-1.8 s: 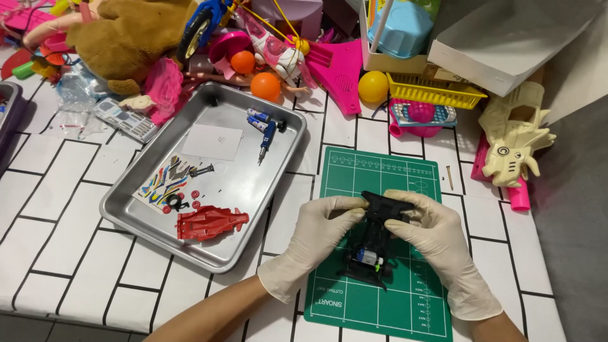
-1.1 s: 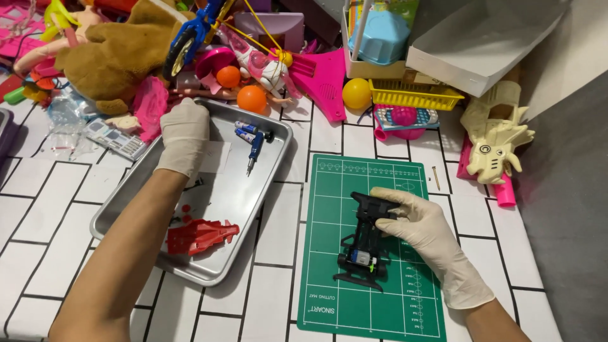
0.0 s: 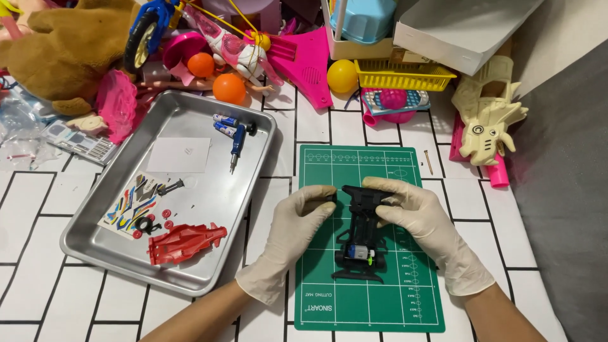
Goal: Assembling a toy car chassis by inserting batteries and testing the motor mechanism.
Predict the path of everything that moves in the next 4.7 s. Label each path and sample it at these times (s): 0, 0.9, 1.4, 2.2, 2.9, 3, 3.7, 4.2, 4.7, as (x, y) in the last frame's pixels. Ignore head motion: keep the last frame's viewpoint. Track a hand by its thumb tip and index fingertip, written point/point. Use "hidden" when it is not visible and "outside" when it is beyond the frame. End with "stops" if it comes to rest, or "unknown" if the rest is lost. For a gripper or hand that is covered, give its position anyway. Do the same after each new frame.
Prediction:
black toy car chassis: (362, 234) (356, 235) (357, 237) (354, 239) (353, 237) (354, 237) (360, 240) (379, 237) (385, 236)
small black wheel hub: hidden (336, 200) (335, 202) (334, 204) (335, 201) (336, 201) (343, 211) (374, 216) (377, 214)
black rubber tire: (252, 128) (252, 128) (252, 128) (252, 128) (252, 128) (252, 128) (252, 128) (269, 135) (288, 142)
left hand: (338, 203)/(333, 186) (344, 215)/(336, 197) (343, 220)/(336, 199) (344, 223)/(338, 205) (345, 218)/(339, 200) (344, 219)/(338, 200) (353, 221)/(345, 202) (253, 131)/(252, 121) (286, 142)/(290, 132)
right hand: (373, 211)/(368, 179) (364, 212)/(366, 183) (363, 216)/(363, 186) (360, 217)/(359, 188) (369, 209)/(363, 189) (380, 193)/(366, 184) (356, 224)/(359, 198) (369, 214)/(378, 181) (367, 219)/(378, 186)

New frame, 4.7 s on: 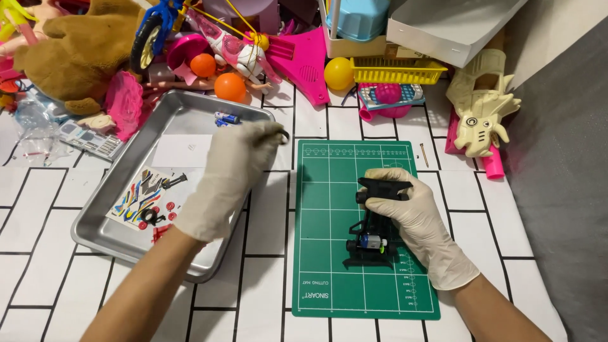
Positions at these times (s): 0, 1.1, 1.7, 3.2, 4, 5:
black toy car chassis: (375, 223) (349, 209) (348, 213) (351, 217) stops
small black wheel hub: (361, 197) (337, 185) hidden hidden hidden hidden
black rubber tire: (283, 136) (323, 187) (327, 189) (331, 193) stops
left hand: (281, 136)/(284, 126) (326, 193)/(320, 174) (333, 196)/(324, 175) (333, 198)/(324, 183) (332, 196)/(323, 179) (335, 202)/(325, 185)
right hand: (357, 207)/(369, 176) (334, 193)/(347, 168) (330, 196)/(343, 171) (332, 200)/(343, 176) stops

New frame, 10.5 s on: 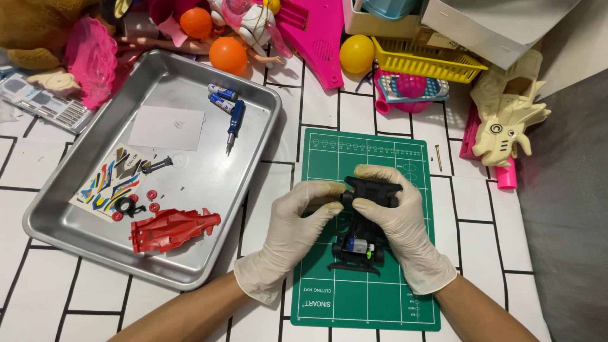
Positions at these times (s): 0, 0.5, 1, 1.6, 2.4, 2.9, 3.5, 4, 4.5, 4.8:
black toy car chassis: (363, 226) (364, 228) (362, 228) (363, 232) (363, 231) (356, 224) (349, 226) stops
left hand: (347, 204)/(340, 186) (348, 209)/(338, 189) (347, 208)/(336, 188) (349, 215)/(337, 199) (349, 212)/(338, 194) (341, 196)/(327, 168) (344, 200)/(333, 179) (341, 197)/(330, 174) (339, 198)/(326, 163) (338, 196)/(331, 163)
right hand: (346, 202)/(362, 174) (344, 206)/(358, 177) (341, 205)/(358, 175) (338, 212)/(355, 183) (339, 209)/(354, 172) (367, 189)/(366, 156) (368, 203)/(373, 150) (345, 215)/(366, 163) (350, 208)/(360, 170) (354, 207)/(357, 171)

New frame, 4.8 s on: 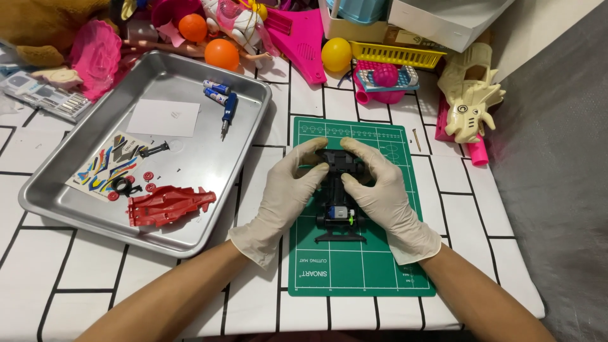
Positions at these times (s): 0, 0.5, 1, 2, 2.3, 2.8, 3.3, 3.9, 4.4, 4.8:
black toy car chassis: (339, 196) (339, 198) (340, 201) (342, 207) stops
left hand: (328, 162)/(320, 134) (327, 165)/(320, 140) (331, 171)/(324, 143) (329, 183)/(322, 158) (330, 183)/(323, 158) (330, 184)/(322, 160) (329, 188)/(323, 165) (330, 193)/(325, 163) (325, 194)/(322, 162) (320, 194)/(315, 177)
right hand: (343, 174)/(344, 139) (341, 180)/(341, 144) (343, 181)/(341, 148) (346, 189)/(339, 157) (348, 189)/(339, 156) (347, 190)/(343, 153) (347, 194)/(341, 156) (360, 184)/(347, 165) (364, 187)/(348, 161) (365, 190)/(358, 175)

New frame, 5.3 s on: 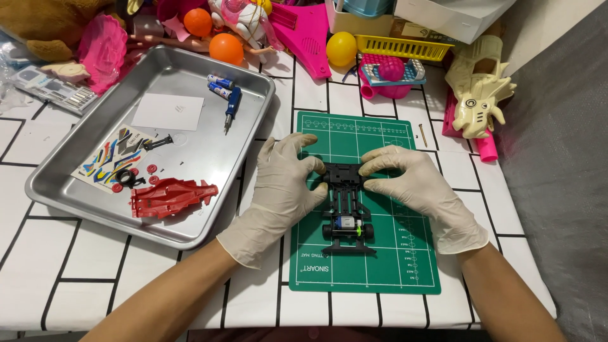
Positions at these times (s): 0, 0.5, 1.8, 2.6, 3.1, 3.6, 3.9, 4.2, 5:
black toy car chassis: (346, 206) (346, 206) (349, 206) (348, 206) (348, 200) (348, 169) (353, 163) (358, 162) (364, 154)
black rubber tire: (327, 177) (327, 177) (329, 179) (327, 179) (321, 175) (319, 150) (326, 138) (334, 133) (345, 124)
black rubber tire: (125, 177) (125, 177) (140, 180) hidden hidden hidden hidden hidden (333, 183)
left hand: (322, 188)/(320, 173) (322, 187)/(318, 171) (142, 178)/(125, 179) (300, 225)/(308, 219) (332, 209)/(328, 208) (329, 187)/(326, 180) (335, 185)/(332, 168) (338, 184)/(334, 165) (342, 193)/(332, 167)
right hand: (364, 186)/(360, 171) (366, 188)/(360, 169) (372, 205)/(378, 179) (371, 228)/(372, 205) (370, 205)/(364, 205) (354, 183)/(360, 174) (339, 191)/(352, 159) (341, 191)/(343, 164) (344, 191)/(355, 157)

